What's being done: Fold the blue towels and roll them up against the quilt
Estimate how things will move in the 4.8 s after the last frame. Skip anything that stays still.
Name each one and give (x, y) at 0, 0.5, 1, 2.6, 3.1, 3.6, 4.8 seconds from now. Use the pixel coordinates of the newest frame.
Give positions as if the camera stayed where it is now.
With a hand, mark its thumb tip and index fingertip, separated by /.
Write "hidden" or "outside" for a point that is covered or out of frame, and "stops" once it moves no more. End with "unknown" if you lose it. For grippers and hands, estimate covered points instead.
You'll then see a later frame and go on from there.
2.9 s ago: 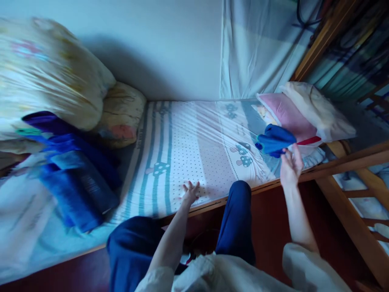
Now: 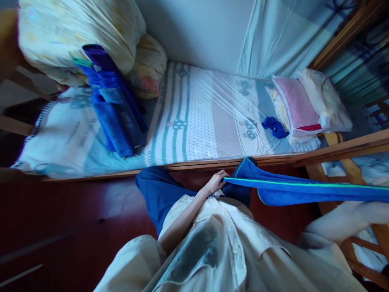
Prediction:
blue towel with green trim: (298, 191) (258, 162) (218, 142) (210, 104) (210, 133) (210, 133) (200, 125)
left hand: (226, 181)/(230, 180) (188, 150)/(185, 151) (112, 110)/(109, 128) (129, 84)/(133, 85) (163, 150)/(168, 151) (158, 158)/(163, 160) (189, 152)/(186, 143)

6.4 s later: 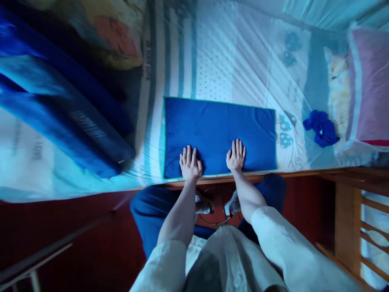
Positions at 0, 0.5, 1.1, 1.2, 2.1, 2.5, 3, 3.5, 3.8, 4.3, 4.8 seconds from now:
left hand: (199, 161)/(196, 149) (196, 156)/(195, 147) (180, 152)/(185, 143) (171, 153)/(175, 143) (197, 121)/(193, 111) (211, 137)/(208, 126) (213, 147)/(212, 135) stops
right hand: (230, 152)/(232, 142) (229, 153)/(232, 142) (229, 153)/(232, 142) (229, 153)/(232, 142) (229, 153)/(231, 142) (229, 153)/(231, 142) (229, 153)/(232, 142) (249, 139)/(252, 129) (254, 133)/(259, 124) (226, 130)/(227, 118) (252, 119)/(258, 108)

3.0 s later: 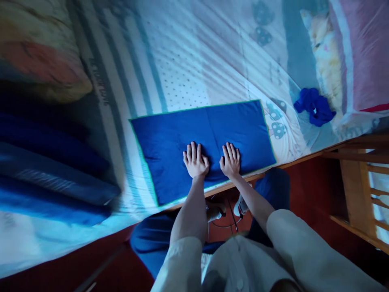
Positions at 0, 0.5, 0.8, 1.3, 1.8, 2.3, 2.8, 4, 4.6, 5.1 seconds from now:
blue towel with green trim: (208, 148) (208, 148) (208, 148) (208, 148) (208, 148) (208, 148) (208, 148) (208, 148) (218, 154) (222, 156)
left hand: (203, 156)/(200, 144) (204, 156)/(200, 144) (204, 156)/(200, 144) (204, 157)/(200, 144) (205, 156)/(200, 144) (204, 156)/(200, 144) (204, 156)/(199, 144) (213, 157)/(210, 146) (214, 117)/(215, 112) unknown
right hand: (222, 158)/(222, 146) (241, 138)/(241, 126) (244, 130)/(246, 119) (213, 135)/(210, 121) (238, 115)/(242, 101) (246, 108)/(251, 97) (250, 105)/(255, 95) (226, 181)/(227, 185) (223, 180)/(228, 182) (222, 182)/(227, 183)

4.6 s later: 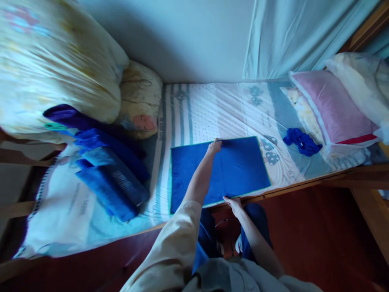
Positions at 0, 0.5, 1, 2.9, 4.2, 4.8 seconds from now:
blue towel with green trim: (219, 171) (221, 171) (221, 173) (226, 253) (220, 167) (221, 169)

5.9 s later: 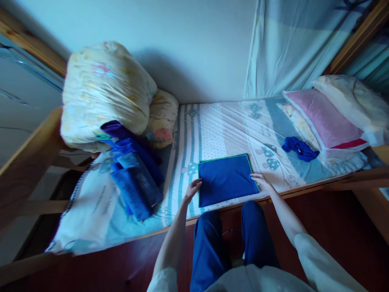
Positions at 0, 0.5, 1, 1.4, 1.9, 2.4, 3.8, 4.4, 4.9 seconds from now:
right hand: (251, 177)/(249, 175) (245, 159)/(244, 157) (247, 159)/(246, 155) (246, 155)/(245, 153) (232, 163)/(232, 157) (234, 174)/(234, 165) (256, 189)/(255, 184) (255, 186)/(253, 186) (258, 193)/(255, 188)

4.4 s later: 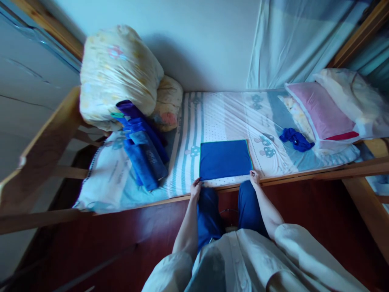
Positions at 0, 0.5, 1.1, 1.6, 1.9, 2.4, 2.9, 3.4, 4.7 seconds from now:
left hand: (200, 181)/(200, 177) (200, 183)/(200, 180) (199, 172)/(198, 172) (198, 169)/(198, 169) (196, 174)/(196, 174) (198, 176)/(197, 178) (200, 176)/(197, 172) (203, 180)/(206, 172) (199, 176)/(199, 176)
right hand: (251, 170)/(249, 171) (253, 176)/(250, 172) (251, 166)/(250, 165) (250, 162)/(251, 164) (250, 165)/(251, 167) (249, 167)/(250, 169) (251, 165)/(250, 163) (248, 172)/(243, 167) (247, 169)/(248, 170)

